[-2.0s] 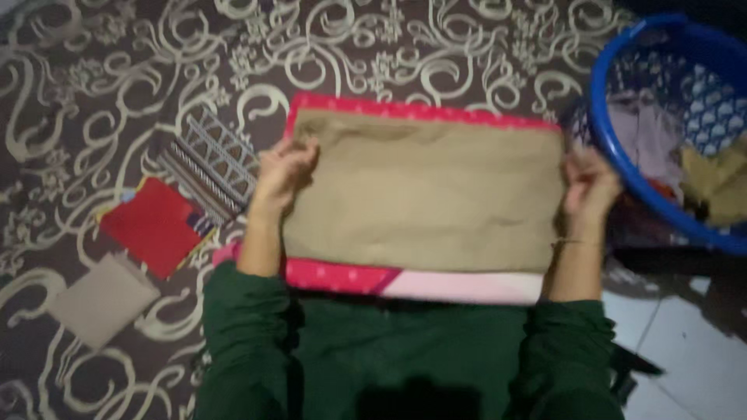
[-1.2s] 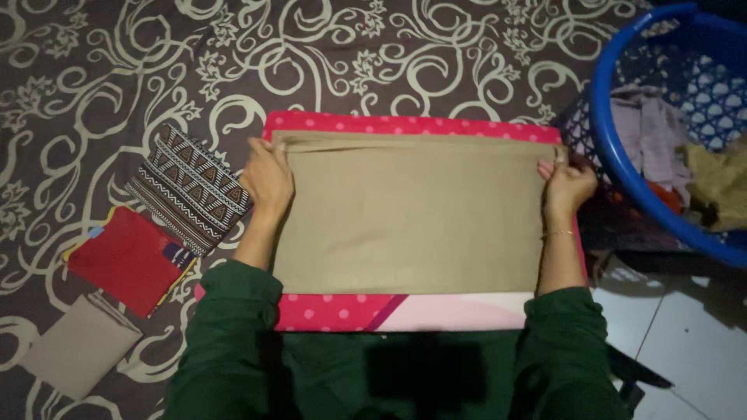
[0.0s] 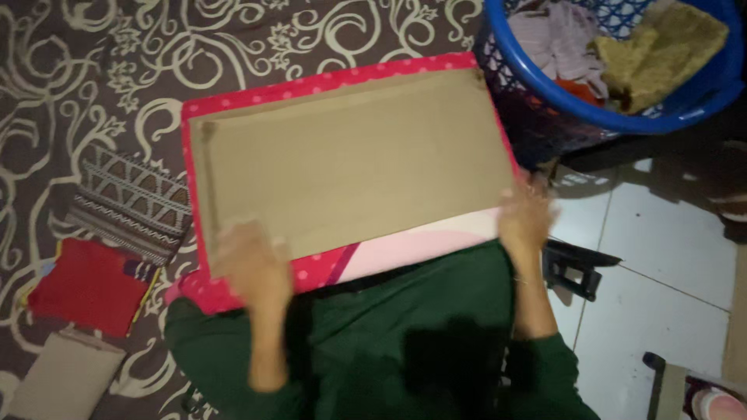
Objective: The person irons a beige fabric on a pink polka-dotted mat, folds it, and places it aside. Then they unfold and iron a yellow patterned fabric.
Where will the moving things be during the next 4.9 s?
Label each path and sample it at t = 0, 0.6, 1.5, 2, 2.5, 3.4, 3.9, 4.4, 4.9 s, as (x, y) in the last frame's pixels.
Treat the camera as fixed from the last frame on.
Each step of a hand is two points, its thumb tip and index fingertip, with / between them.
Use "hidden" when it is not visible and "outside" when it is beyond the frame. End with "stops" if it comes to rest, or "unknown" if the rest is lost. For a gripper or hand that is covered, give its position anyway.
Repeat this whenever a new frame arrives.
black clothes iron: (574, 267) (574, 267) (405, 211) (269, 227) (369, 211) (238, 126) (335, 203) (355, 125) (494, 115)
left hand: (285, 239)/(255, 217) (583, 293)/(597, 250) (231, 278)/(217, 277) (220, 282)/(223, 285) (219, 276)/(201, 275) (222, 271)/(195, 268) (250, 145)/(245, 125) (262, 143)/(252, 117) (260, 142)/(250, 116)
right hand: (503, 199)/(519, 175) (589, 272)/(630, 292) (379, 222)/(397, 191) (238, 261)/(243, 227) (338, 235)/(350, 201) (204, 141)/(221, 105) (298, 219)/(322, 193) (318, 116)/(351, 97) (472, 83)/(514, 77)

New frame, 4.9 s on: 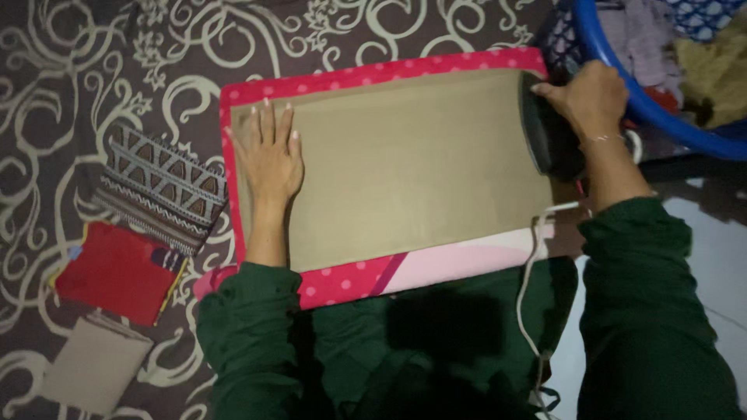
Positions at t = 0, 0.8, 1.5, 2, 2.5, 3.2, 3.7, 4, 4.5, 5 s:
black clothes iron: (554, 126) (509, 161) (374, 219) (581, 200) (371, 160) (549, 137) (545, 119) (549, 156) (633, 216) (606, 256)
left hand: (296, 134)/(288, 105) (295, 128)/(287, 97) (293, 126)/(284, 94) (298, 125)/(289, 93) (287, 123)/(276, 89) (288, 126)/(278, 94) (288, 124)/(275, 92) (280, 124)/(265, 92) (321, 188)/(290, 160) (461, 242)/(490, 211)
right hand: (535, 87)/(583, 85) (492, 140)/(512, 132) (339, 225)/(354, 207) (555, 170)/(596, 167) (335, 154)/(353, 134) (537, 105)/(579, 99) (534, 82)/(572, 78) (536, 127)/(576, 123) (683, 201)/(665, 212) (644, 271)/(632, 265)

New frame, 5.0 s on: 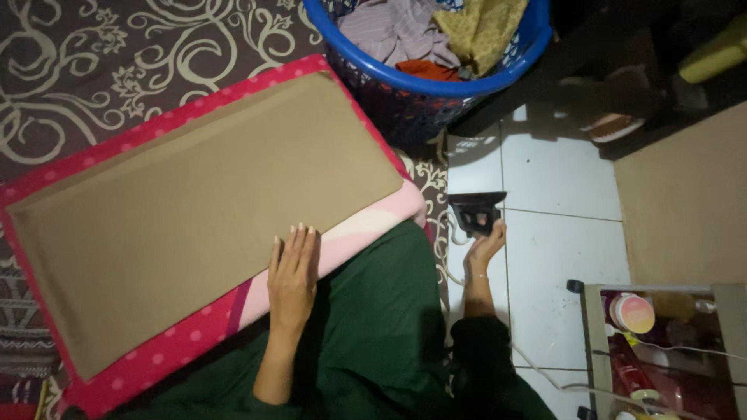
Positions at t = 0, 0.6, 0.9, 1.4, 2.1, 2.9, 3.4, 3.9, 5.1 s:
beige fabric: (204, 219) (204, 219) (192, 242) (219, 290) (235, 239) (220, 247) stops
black clothes iron: (476, 212) (458, 243) stops
left hand: (305, 265)/(311, 227) (176, 314)/(170, 289) (98, 366)/(97, 337) outside/(95, 415) (73, 296)/(67, 303) (227, 261)/(202, 234) (254, 276)/(235, 252) (278, 284)/(259, 259) (171, 278)/(127, 264)
right hand: (504, 213)/(497, 212) (350, 230)/(336, 206) (383, 202)/(349, 192) (453, 217)/(431, 207) (370, 132)/(380, 135) (285, 218)/(277, 183) (289, 246)/(277, 218) (250, 251)/(225, 253) (308, 188)/(307, 155)

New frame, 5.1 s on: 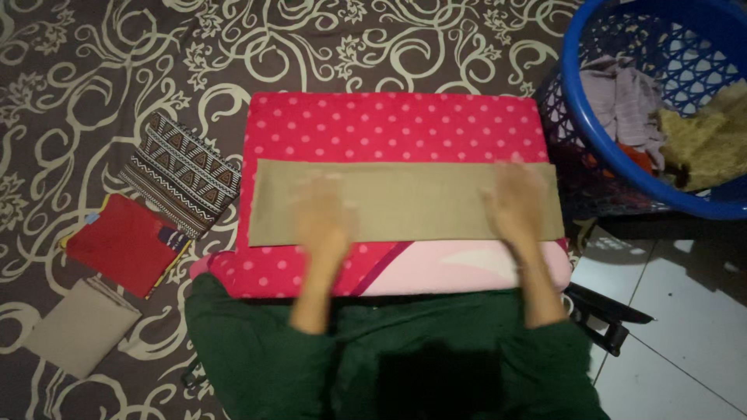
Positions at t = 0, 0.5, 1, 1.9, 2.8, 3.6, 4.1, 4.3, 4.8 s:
beige fabric: (406, 202) (406, 202) (406, 202) (423, 214) (408, 200) (422, 198) stops
black clothes iron: (602, 316) (602, 316) (602, 316) (602, 316) (602, 316) (602, 316) (602, 316) (618, 312) (629, 259)
left hand: (350, 204)/(329, 174) (391, 206)/(383, 171) (280, 253)/(272, 212) (256, 177)/(254, 176) (277, 154)/(255, 149) (278, 194)/(249, 181) (417, 227)/(398, 200) (566, 269)/(560, 230) (401, 238)/(395, 219)
right hand: (485, 194)/(500, 166) (442, 204)/(444, 170) (535, 255)/(540, 219) (588, 179)/(586, 167) (548, 161)/(559, 165) (523, 187)/(549, 165) (634, 314)/(678, 332) (616, 324)/(640, 338) (628, 273)/(654, 270)

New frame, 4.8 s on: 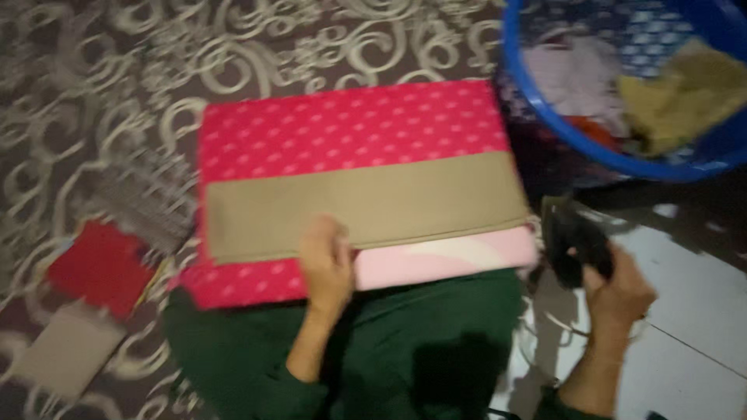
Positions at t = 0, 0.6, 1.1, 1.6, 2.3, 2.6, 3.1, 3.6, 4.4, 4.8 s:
black clothes iron: (577, 243) (353, 222) (316, 191) (265, 207) (365, 195) (496, 187) (346, 206) (469, 177) (515, 163) (572, 238)
left hand: (346, 245)/(337, 227) (236, 246)/(219, 242) (235, 246)/(206, 242) (231, 250)/(180, 240) (263, 193)/(247, 167) (257, 192)/(241, 165) (250, 189)/(239, 163) (250, 188)/(238, 162) (441, 225)/(437, 189) (452, 229)/(444, 189)
right hand: (580, 257)/(603, 251) (332, 225)/(341, 196) (295, 211)/(309, 180) (241, 226)/(244, 194) (333, 172)/(363, 159) (475, 156)/(518, 156) (317, 206)/(334, 183) (450, 152)/(475, 144) (505, 135)/(540, 134) (567, 204)/(594, 217)

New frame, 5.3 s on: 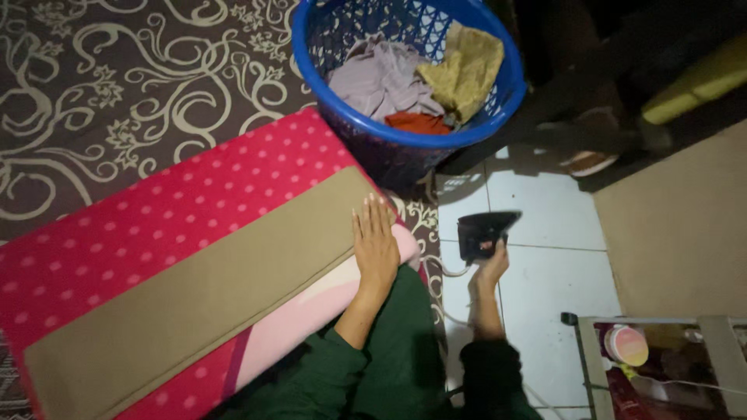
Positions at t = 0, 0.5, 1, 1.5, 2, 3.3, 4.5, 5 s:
beige fabric: (210, 301) (210, 301) (231, 286) (188, 327) (180, 330) (133, 367) (192, 296) (201, 303)
left hand: (385, 233)/(379, 200) (384, 212)/(376, 190) (216, 227)/(227, 190) outside/(98, 388) outside/(115, 396) (192, 363)/(165, 332) (214, 394)/(214, 372) (218, 398)/(216, 387)
right hand: (503, 239)/(492, 237) (482, 253)/(504, 253) (242, 318)/(234, 307) (234, 349)/(231, 329) (215, 368)/(216, 345) (211, 320)/(203, 269) (265, 345)/(248, 332) (277, 356)/(260, 349)

